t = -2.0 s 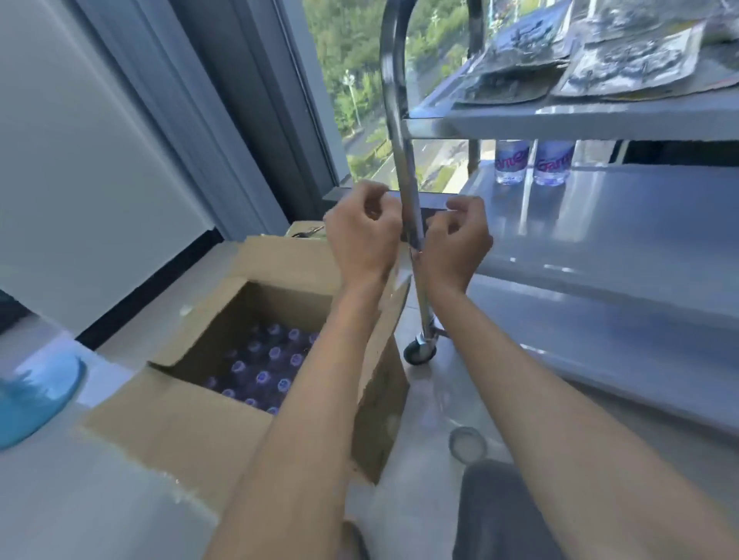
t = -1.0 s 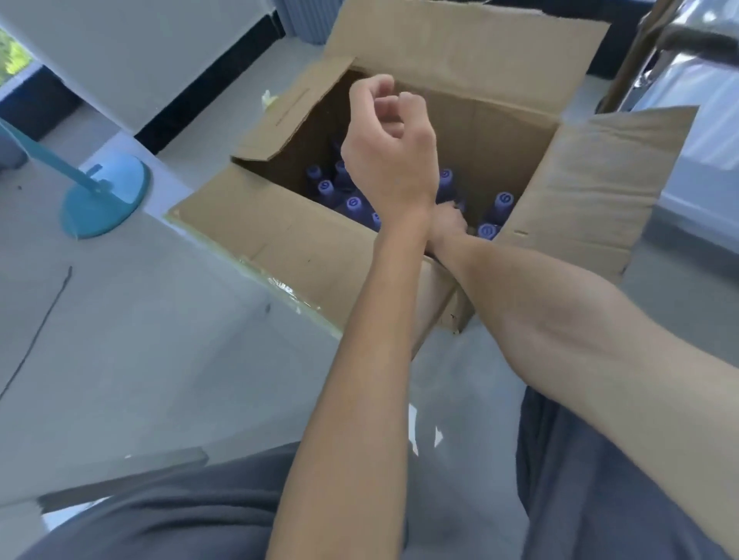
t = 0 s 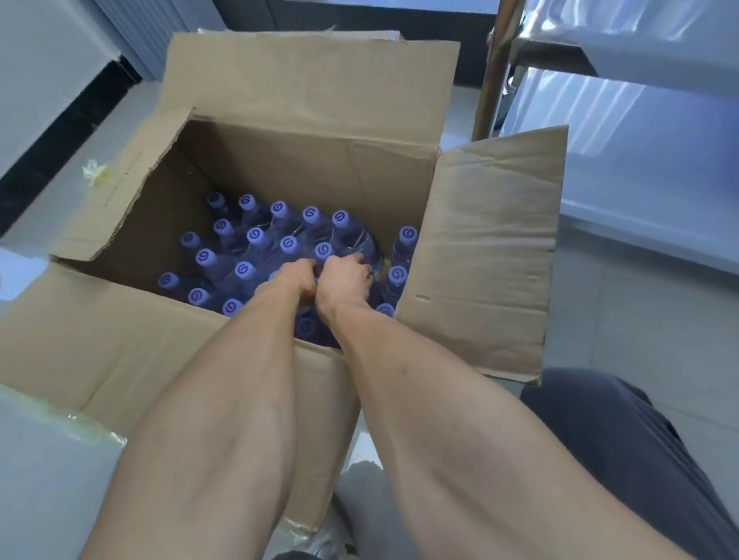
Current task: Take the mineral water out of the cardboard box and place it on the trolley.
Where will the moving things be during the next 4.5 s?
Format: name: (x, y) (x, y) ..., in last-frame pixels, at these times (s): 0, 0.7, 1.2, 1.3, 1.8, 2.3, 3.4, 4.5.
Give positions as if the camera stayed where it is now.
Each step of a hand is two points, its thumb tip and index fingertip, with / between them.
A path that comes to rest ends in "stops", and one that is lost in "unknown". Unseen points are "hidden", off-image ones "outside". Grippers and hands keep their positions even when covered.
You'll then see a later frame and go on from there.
clear Ganten water bottle: hidden (301, 278) (272, 270) (282, 275) (292, 287) (283, 267) outside outside
clear Ganten water bottle: hidden (339, 271) (334, 297) (345, 300) (344, 306) (337, 271) outside outside
left hand: (320, 289)/(319, 277) (310, 245)/(289, 246) (205, 233)/(233, 248) (242, 228)/(259, 246) (311, 243)/(313, 273) (285, 226)/(299, 248) unknown
right hand: (339, 272)/(344, 267) (331, 231)/(350, 231) (348, 234)/(338, 253) (329, 245)/(329, 262) (308, 265)/(315, 282) (324, 217)/(315, 248) unknown

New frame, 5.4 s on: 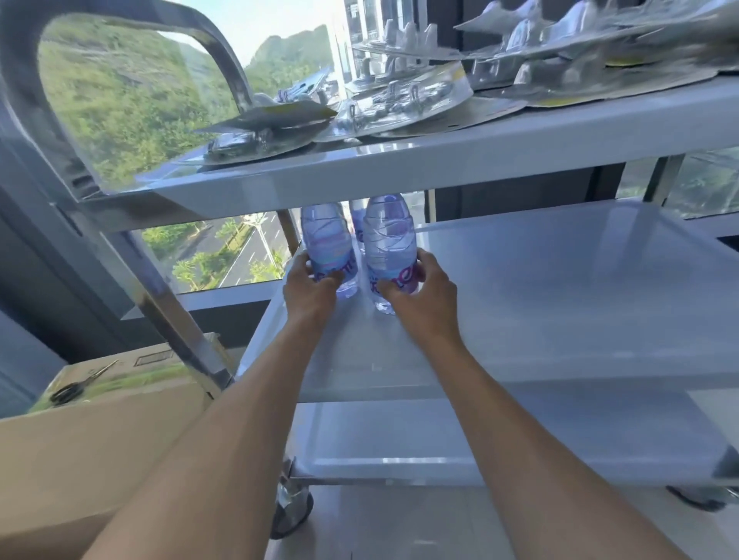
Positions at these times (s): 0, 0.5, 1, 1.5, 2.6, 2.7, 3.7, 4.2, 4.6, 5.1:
clear Ganten water bottle: (390, 248) (375, 238) (377, 237) (375, 236) (375, 237) (375, 236) (374, 235) (368, 237) (365, 244) (365, 244)
left hand: (339, 274)/(322, 253) (332, 291)/(322, 277) (328, 287)/(317, 269) (338, 273)/(317, 269) (329, 224)/(302, 209) (343, 230)/(312, 205) (353, 278)/(331, 263) (345, 281)/(324, 267) (340, 268)/(310, 249) (312, 288)/(280, 263)
right hand: (376, 281)/(401, 256) (363, 260)/(388, 247) (375, 277)/(402, 241) (375, 279)/(402, 245) (383, 264)/(396, 242) (385, 265)/(396, 244) (385, 262)/(395, 246) (381, 263)/(394, 259) (412, 271)/(411, 253) (397, 274)/(400, 253)

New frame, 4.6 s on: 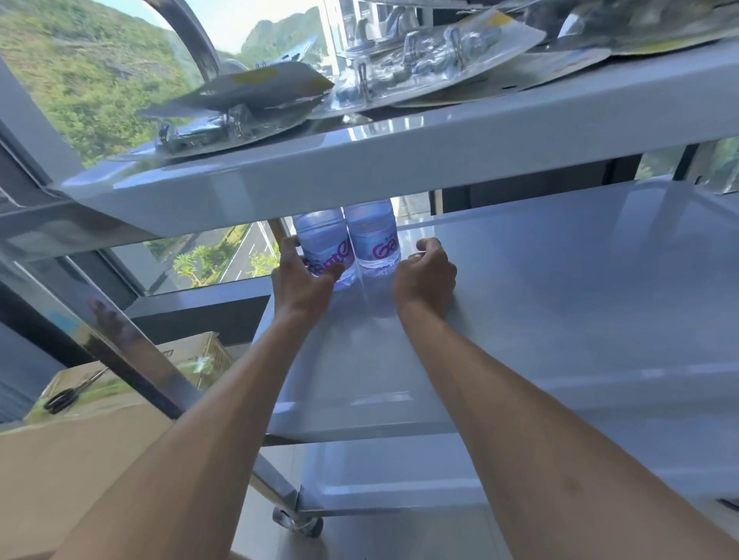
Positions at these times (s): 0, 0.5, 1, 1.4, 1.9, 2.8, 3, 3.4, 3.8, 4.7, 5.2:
clear Ganten water bottle: hidden hidden hidden hidden outside outside outside outside outside (409, 415) (329, 424)
left hand: (344, 261)/(310, 241) (315, 285)/(278, 258) (154, 509)/(147, 535) outside outside outside outside outside outside (441, 493)/(423, 471) (410, 514)/(365, 466)
right hand: (424, 262)/(421, 242) (407, 266)/(410, 243) (323, 332)/(326, 310) outside outside outside outside outside (167, 328)/(238, 347) (405, 271)/(389, 294) (300, 327)/(307, 381)

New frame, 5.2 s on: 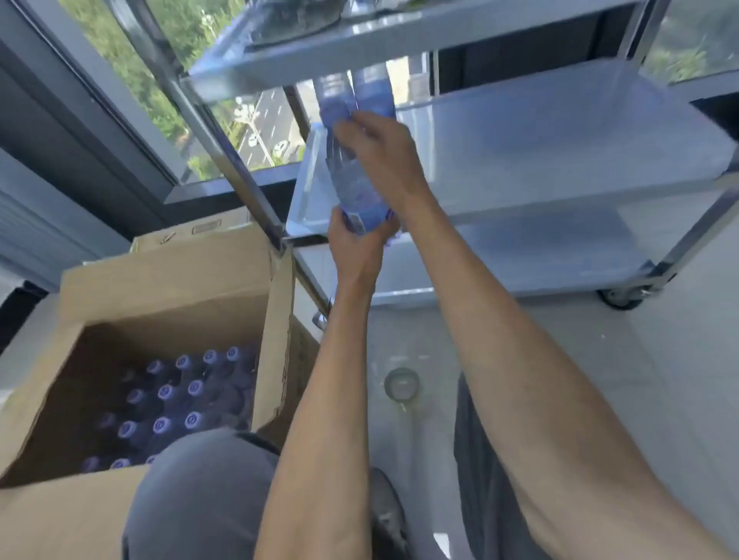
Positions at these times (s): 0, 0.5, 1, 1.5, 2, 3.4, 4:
clear Ganten water bottle: (357, 179) (417, 309) (424, 318) (452, 303) (395, 310) (347, 123) (333, 128)
left hand: (394, 230)/(373, 217) (462, 363)/(426, 327) (453, 356)/(407, 318) (456, 375)/(398, 346) (377, 355)/(414, 349) (355, 160)/(346, 145) (346, 158)/(334, 142)
right hand: (343, 128)/(347, 154) (400, 251)/(396, 261) (441, 287)/(428, 282) (490, 223)/(467, 235) (393, 242)/(387, 221) (373, 131)/(358, 125) (392, 151)/(396, 138)

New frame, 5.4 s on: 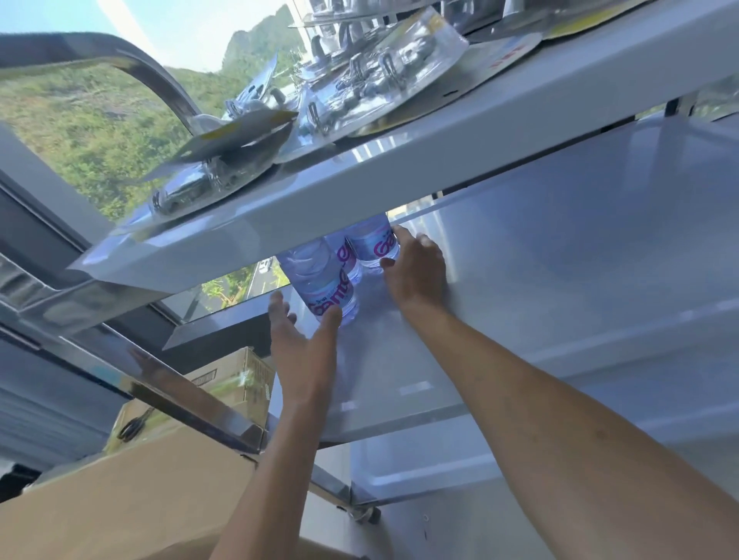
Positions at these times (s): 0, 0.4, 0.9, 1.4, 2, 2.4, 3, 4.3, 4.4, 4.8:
left hand: (334, 306)/(282, 287) (306, 363)/(270, 348) outside outside outside outside outside unknown
right hand: (386, 257)/(394, 232) (374, 281)/(380, 246) (303, 435)/(298, 407) outside outside outside outside unknown

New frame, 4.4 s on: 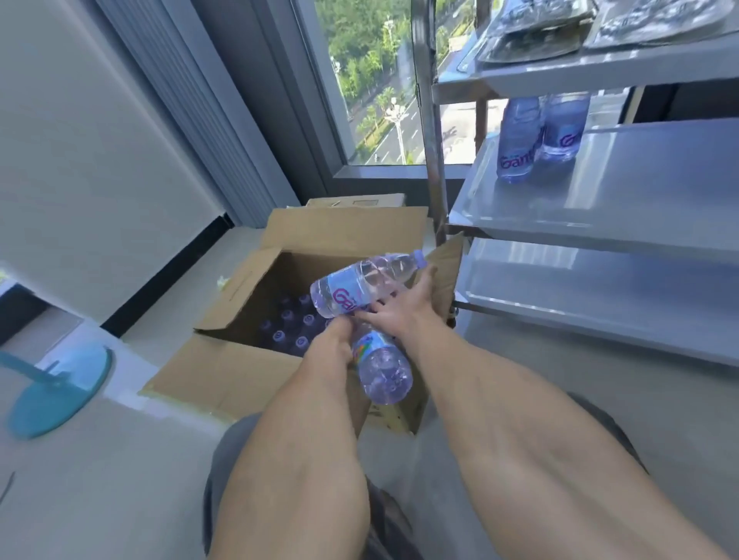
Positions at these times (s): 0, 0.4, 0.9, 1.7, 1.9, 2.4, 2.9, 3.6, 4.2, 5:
clear Ganten water bottle: (379, 361) (364, 365) (348, 362) (330, 338) (319, 336) (331, 334) (323, 329) (351, 319) (385, 331) (491, 274)
clear Ganten water bottle: (363, 283) (333, 299) (351, 295) (368, 300) (369, 297) (366, 281) (352, 277) (396, 257) (417, 287) (536, 261)
left hand: (368, 309)/(387, 318) (346, 309)/(353, 304) (343, 310)/(353, 313) (318, 308)/(330, 316) (310, 308)/(328, 320) (325, 305)/(338, 310) (315, 293)/(331, 307) (360, 288)/(352, 308) (397, 306)/(377, 313) (498, 229)/(515, 249)
right hand: (421, 255)/(370, 270) (363, 243)/(335, 279) (349, 271)/(343, 288) (363, 277)/(352, 293) (367, 261)/(358, 281) (385, 258)/(371, 268) (377, 263)/(369, 266) (392, 257)/(381, 262) (417, 274)/(397, 280) (545, 224)/(507, 239)

